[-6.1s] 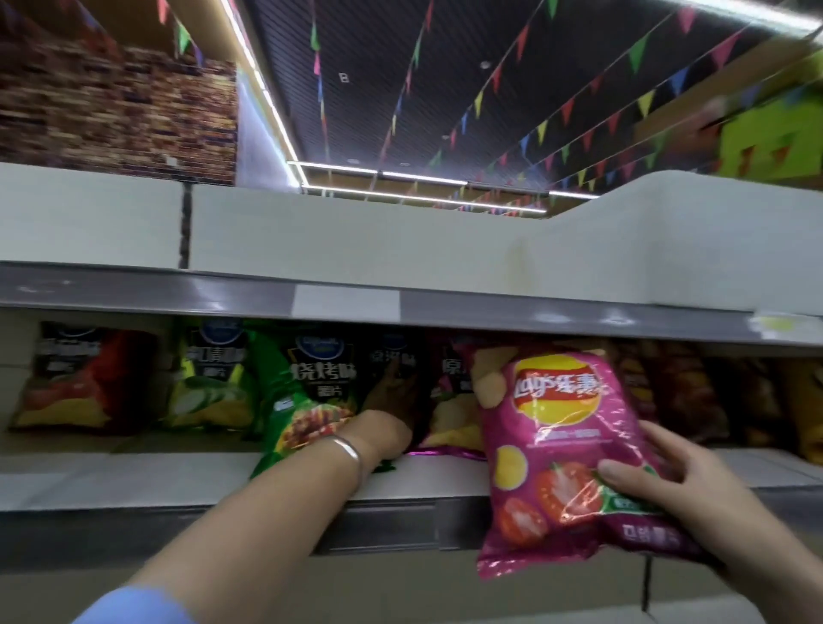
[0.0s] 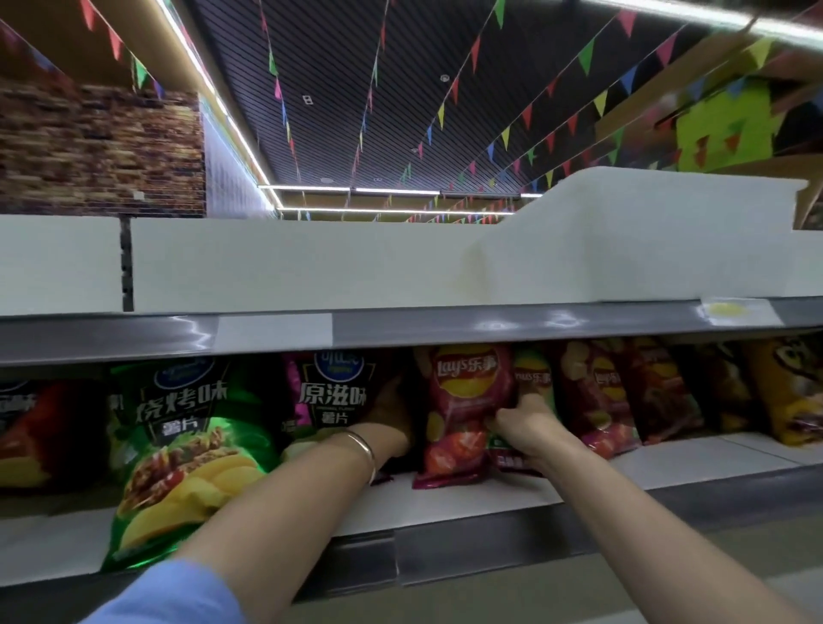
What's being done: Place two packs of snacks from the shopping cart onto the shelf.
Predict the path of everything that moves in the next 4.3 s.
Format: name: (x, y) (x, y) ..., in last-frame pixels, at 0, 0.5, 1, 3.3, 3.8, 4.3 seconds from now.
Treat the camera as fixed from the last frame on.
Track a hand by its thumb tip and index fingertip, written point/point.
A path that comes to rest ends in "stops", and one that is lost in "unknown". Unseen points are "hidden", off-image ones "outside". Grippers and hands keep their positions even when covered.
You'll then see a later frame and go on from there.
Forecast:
pink Lay's tomato chip bag: (463, 414) (485, 402) (491, 410) stops
red and black tomato chip bag: (36, 435) (36, 435) (34, 418) hidden hidden outside
light green cucumber chip bag: (118, 431) (118, 431) (118, 431) (89, 487) (28, 454) outside
right hand: (487, 418)/(489, 407) (464, 430)/(517, 410) outside (25, 423)/(76, 446) unknown

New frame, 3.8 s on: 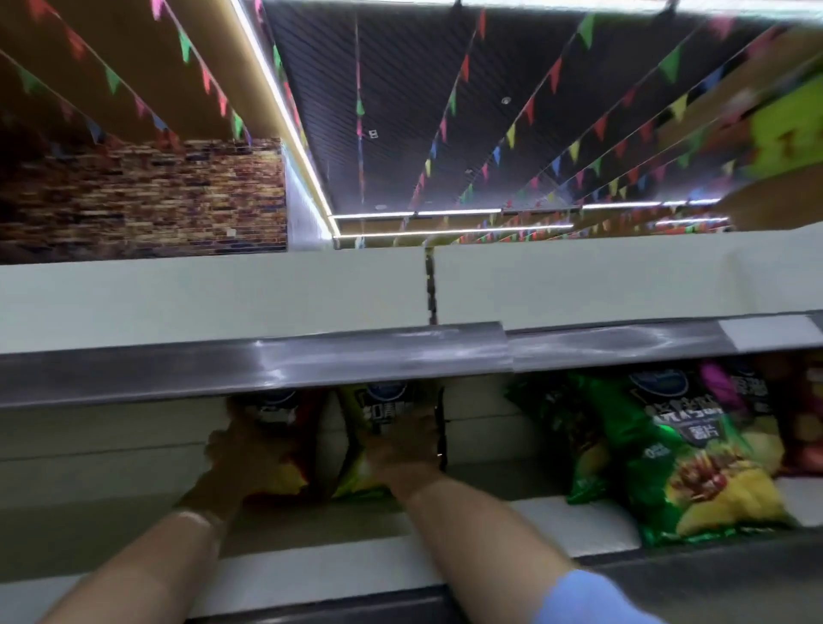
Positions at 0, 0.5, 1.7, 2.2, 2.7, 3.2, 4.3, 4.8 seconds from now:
light green cucumber chip bag: (473, 452) (402, 429) (379, 434) stops
green barbecue chip bag: (688, 453) (720, 447) (538, 431) (521, 436) (517, 445) stops
second green chip bag: (566, 431) (566, 431) (471, 425) hidden hidden hidden hidden hidden
magenta original-flavor chip bag: (746, 409) (746, 409) (746, 409) (746, 409) (743, 424) (711, 425) (702, 423) (702, 423)
dark original-flavor chip bag: hidden hidden (659, 422) (659, 422) (660, 409) (615, 400) hidden hidden
magenta and black original-flavor chip bag: hidden hidden hidden hidden hidden (767, 391) (742, 399) (732, 400)

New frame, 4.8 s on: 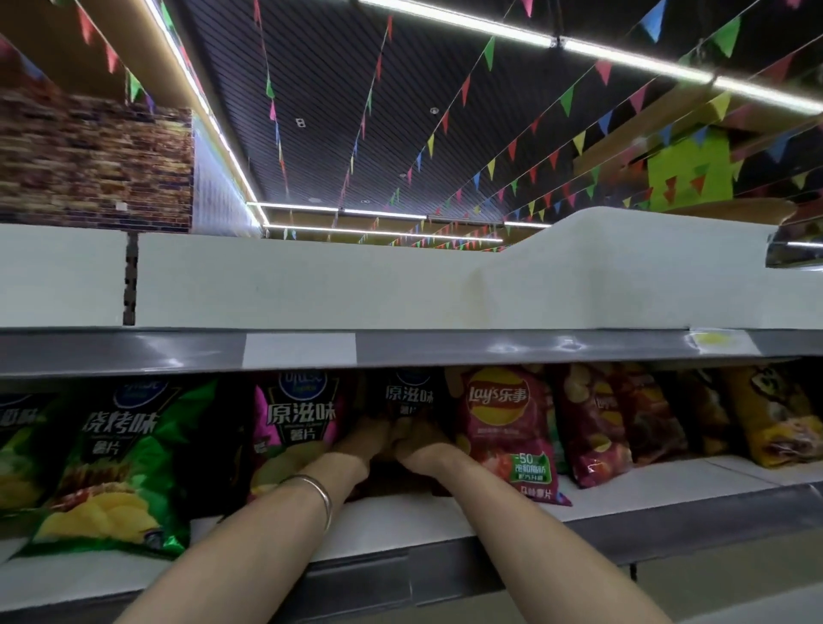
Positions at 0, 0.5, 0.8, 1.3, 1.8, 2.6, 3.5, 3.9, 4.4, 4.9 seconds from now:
pink Lay's tomato chip bag: (507, 428) (497, 423) (485, 427) (432, 424) (440, 417) (439, 417) (451, 416) stops
magenta and black original-flavor chip bag: (403, 417) (411, 417) (396, 417) (379, 417) (360, 417) (369, 415) (367, 423) stops
green Lay's chip bag: hidden (555, 422) (555, 422) (555, 422) (555, 422) (555, 422) (558, 415) (542, 412) stops
dark pink Lay's chip bag: (593, 425) (593, 425) (593, 425) (593, 425) (593, 425) (593, 425) (614, 415) (598, 410) (603, 410) (611, 408)

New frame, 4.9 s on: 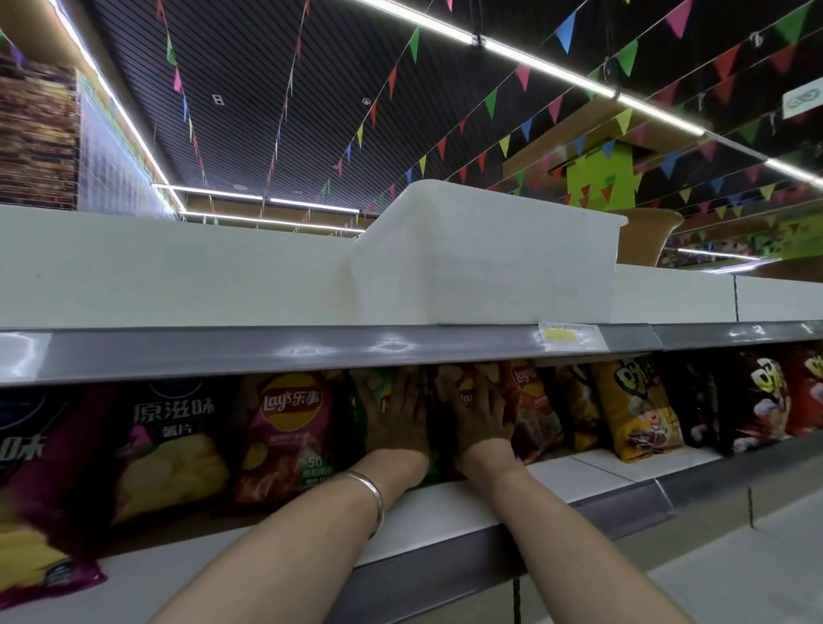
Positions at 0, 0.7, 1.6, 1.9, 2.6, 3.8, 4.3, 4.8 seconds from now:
left hand: (434, 431)/(425, 380) (416, 454)/(402, 411) outside outside unknown
right hand: (442, 446)/(449, 372) (422, 430)/(442, 377) (174, 519)/(201, 470) outside unknown

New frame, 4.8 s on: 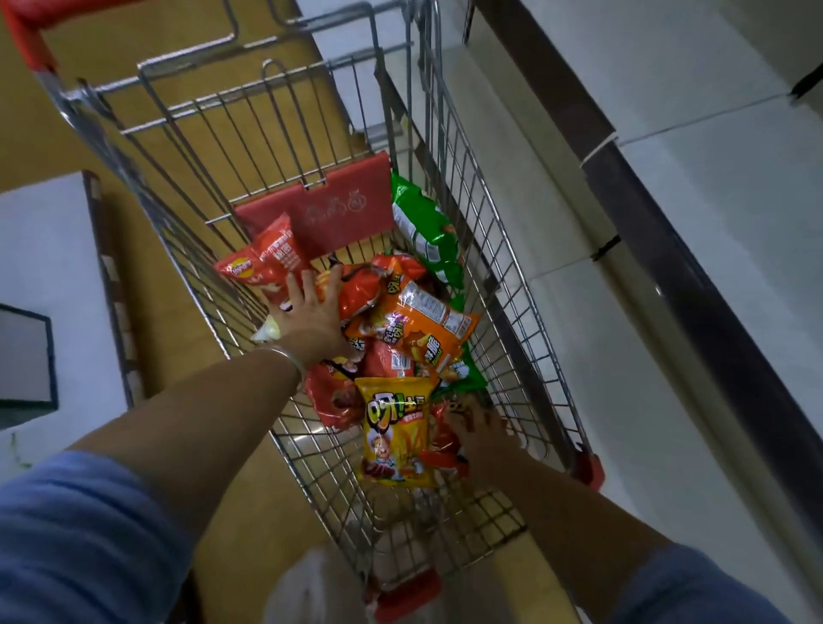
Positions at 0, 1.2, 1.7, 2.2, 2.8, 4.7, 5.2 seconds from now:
red and white snack bag: (337, 296) (310, 303) (479, 429) hidden hidden hidden hidden
red potato stick snack bag: (447, 437) (553, 391) outside hidden hidden hidden hidden
left hand: (359, 353)/(334, 261) (337, 338)/(329, 289) (697, 507)/(619, 356) unknown
right hand: (457, 484)/(448, 407) (560, 414)/(546, 320) unknown

